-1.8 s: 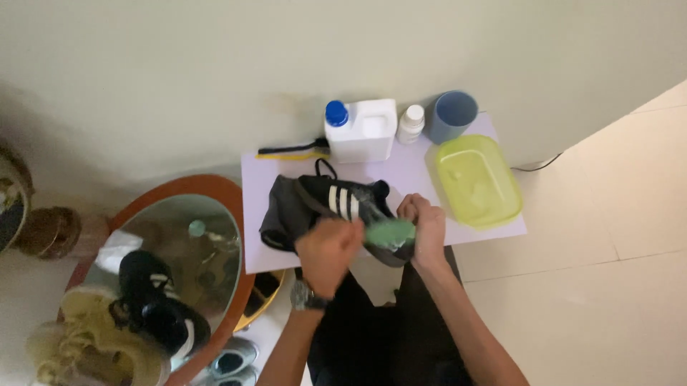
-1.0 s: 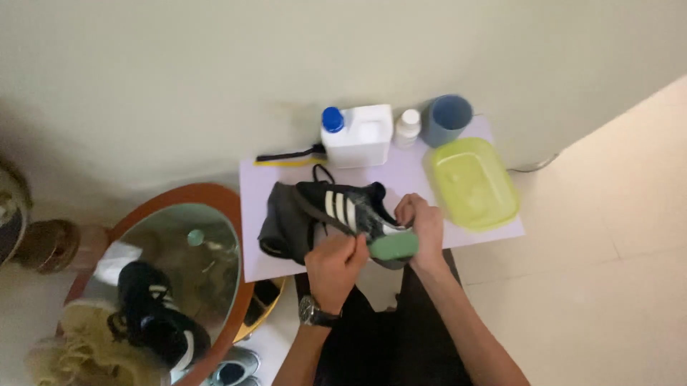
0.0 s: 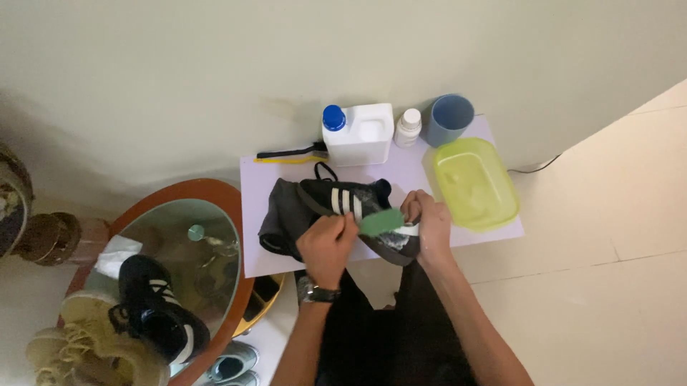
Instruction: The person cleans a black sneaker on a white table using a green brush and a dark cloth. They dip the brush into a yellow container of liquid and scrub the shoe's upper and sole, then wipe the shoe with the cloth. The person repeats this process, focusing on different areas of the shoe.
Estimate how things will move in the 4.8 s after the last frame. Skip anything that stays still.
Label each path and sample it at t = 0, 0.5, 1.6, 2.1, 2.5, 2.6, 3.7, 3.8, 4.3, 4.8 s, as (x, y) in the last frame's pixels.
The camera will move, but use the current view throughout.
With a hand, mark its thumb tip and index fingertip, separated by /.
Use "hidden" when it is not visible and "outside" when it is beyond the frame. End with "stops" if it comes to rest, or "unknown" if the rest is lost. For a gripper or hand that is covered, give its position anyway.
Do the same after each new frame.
green brush: (372, 224) (361, 227) (364, 221) (370, 241) (373, 227) (381, 248) (350, 223) (349, 224) (341, 222) (340, 224)
left hand: (345, 211)/(341, 244) (335, 213)/(330, 246) (343, 205)/(333, 235) (354, 223)/(336, 245) (350, 211)/(337, 242) (366, 227)/(344, 253) (330, 222)/(337, 248) stops
right hand: (418, 190)/(407, 223) (410, 189)/(398, 227) (413, 192)/(401, 225) (414, 191)/(401, 223) (409, 189)/(399, 221) (408, 188)/(398, 221) (412, 219)/(399, 246) (410, 221)/(405, 248) (381, 238)/(386, 235) (378, 240)/(385, 229)

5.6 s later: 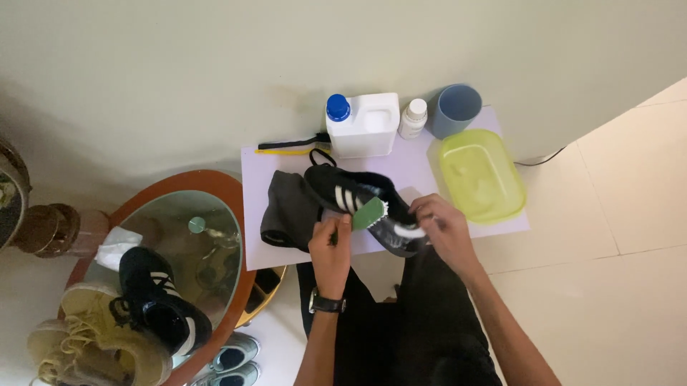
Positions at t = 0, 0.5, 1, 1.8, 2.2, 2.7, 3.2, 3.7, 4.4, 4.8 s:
black sneaker with white stripes: (363, 206) (368, 190) (366, 192) (372, 190) (375, 199) (374, 198) (374, 199) (374, 196) (381, 196) (380, 193)
green brush: (363, 217) (399, 223) (403, 227) (408, 227) (361, 184) (360, 182) (362, 182) (369, 196) (372, 191) (380, 197)
left hand: (344, 214)/(347, 241) (386, 214)/(366, 235) (389, 215)/(369, 243) (392, 217)/(375, 243) (337, 183)/(335, 213) (335, 181)/(332, 209) (343, 183)/(336, 204) (348, 204)/(341, 218) (354, 196)/(350, 219) (367, 203)/(364, 223)
right hand: (421, 215)/(417, 225) (448, 187)/(424, 201) (443, 187)/(428, 210) (444, 189)/(433, 209) (445, 190)/(432, 215) (445, 190)/(429, 213) (442, 189)/(431, 214) (444, 188)/(433, 211) (446, 188)/(432, 208) (446, 188)/(429, 203)

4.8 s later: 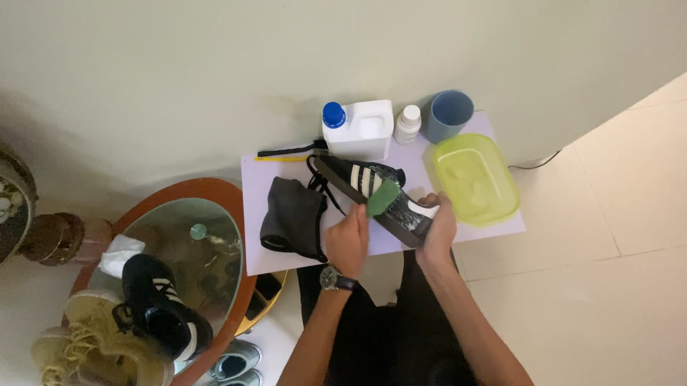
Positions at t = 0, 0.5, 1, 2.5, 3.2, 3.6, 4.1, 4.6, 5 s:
black sneaker with white stripes: (377, 197) (375, 197) (369, 198) (369, 198) (366, 200) (366, 200) (358, 202) (377, 209) (393, 216)
green brush: (378, 202) (379, 201) (376, 202) (373, 213) (389, 210) (393, 227) (396, 224) (384, 224) (402, 239)
left hand: (364, 207)/(362, 227) (366, 209)/(365, 222) (355, 199)/(348, 229) (353, 212)/(349, 237) (370, 209)/(364, 232) (374, 220)/(366, 243) (376, 218)/(365, 249) (360, 223)/(358, 253) (376, 229)/(370, 267)
right hand: (441, 191)/(425, 206) (443, 190)/(427, 206) (441, 185)/(421, 205) (438, 185)/(419, 205) (436, 187)/(421, 202) (437, 185)/(420, 206) (425, 184)/(405, 211) (447, 186)/(420, 213) (460, 185)/(432, 220)

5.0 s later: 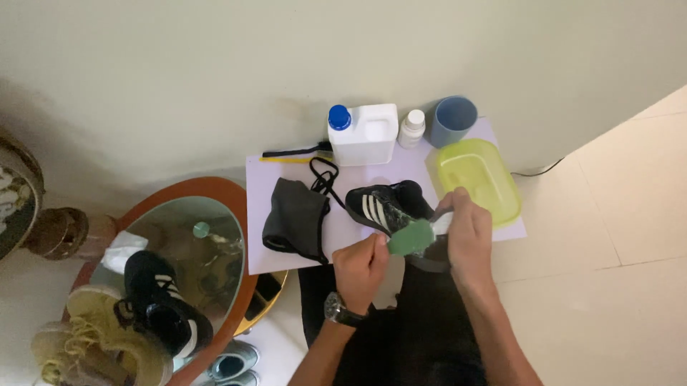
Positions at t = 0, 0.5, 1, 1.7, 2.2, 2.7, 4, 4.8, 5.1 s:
black sneaker with white stripes: (395, 218) (404, 221) (412, 232) (409, 236) (405, 235) (366, 219) (346, 217) (352, 206) (339, 213)
green brush: (404, 240) (380, 210) (389, 185) (476, 180) (472, 178) (456, 182) stops
dark gray cloth: (294, 220) (294, 220) (294, 220) (294, 220) (294, 220) (294, 209) (356, 205) (370, 236) (395, 274)
left hand: (378, 230)/(371, 269) (360, 215)/(367, 222) (363, 189)/(371, 215) (464, 186)/(459, 178) (452, 175)/(450, 162) (321, 221)/(297, 194) (342, 218)/(342, 190) (357, 250)/(352, 223) (383, 294)/(386, 266)
right hand: (462, 188)/(434, 222) (465, 190)/(438, 218) (486, 222)/(461, 244) (498, 235)/(465, 244) (489, 239)/(451, 255) (441, 214)/(429, 245) (398, 204)/(390, 232) (412, 209)/(404, 234) (404, 202)/(393, 221)

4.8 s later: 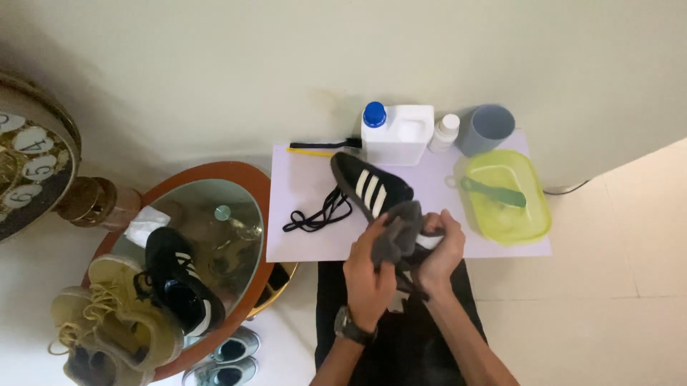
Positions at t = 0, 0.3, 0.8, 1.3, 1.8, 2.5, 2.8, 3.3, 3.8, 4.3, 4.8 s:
black sneaker with white stripes: (384, 204) (370, 210) (362, 207) (380, 208) (393, 212) (389, 210) (385, 216) (392, 218) stops
green brush: (492, 191) (492, 191) (492, 191) (492, 191) (492, 191) (492, 191) (499, 189) (500, 189) (499, 203) (489, 180) (484, 175)
dark gray cloth: (397, 236) (419, 277) (399, 240) (372, 295) (310, 206) (306, 193) (311, 201) stops
left hand: (386, 248)/(383, 221) (409, 295)/(414, 268) (387, 267)/(392, 222) (365, 287)/(371, 265) (302, 190)/(293, 184) (345, 190)/(346, 178) (482, 184)/(484, 163) (481, 164)/(484, 167) (479, 175)/(483, 177) (454, 161)/(461, 162) (446, 158)/(454, 162)
right hand: (444, 213)/(434, 237) (436, 205)/(423, 223) (438, 210)/(429, 238) (447, 206)/(442, 237) (471, 205)/(462, 237) (459, 194)/(449, 218) (459, 215)/(445, 239) (508, 229)/(486, 235) (550, 219)/(547, 197) (548, 223)/(555, 192) (547, 228)/(553, 195)

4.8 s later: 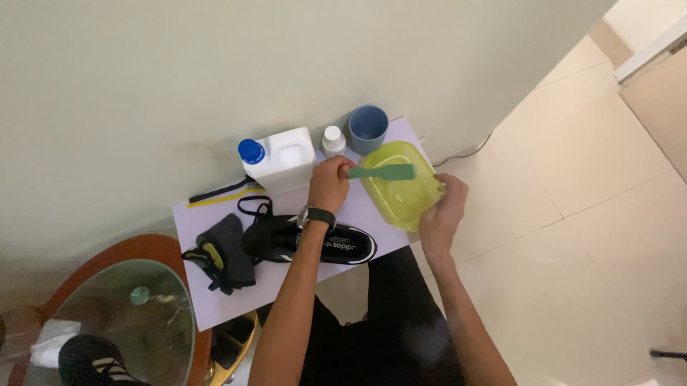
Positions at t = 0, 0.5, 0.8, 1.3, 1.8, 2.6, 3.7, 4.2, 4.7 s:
black sneaker with white stripes: (310, 240) (310, 240) (310, 240) (310, 240) (310, 240) (310, 240) (310, 245) (308, 244) (297, 246)
green brush: (380, 172) (382, 173) (378, 174) (382, 167) (376, 172) (367, 173) (263, 261) (289, 248) (257, 259)
left hand: (343, 165)/(353, 166) (344, 166)/(353, 167) (343, 166)/(351, 167) (346, 167)/(355, 168) (343, 168)/(350, 172) (336, 194)/(339, 176) (232, 244)/(248, 274) (245, 227)/(264, 265) (217, 247)/(223, 280)
right hand: (444, 204)/(438, 174) (425, 196)/(426, 174) (427, 195)/(430, 172) (427, 196)/(431, 172) (428, 198)/(430, 172) (365, 269)/(361, 229) (340, 207)/(316, 233) (334, 194)/(312, 230) (316, 196)/(293, 236)

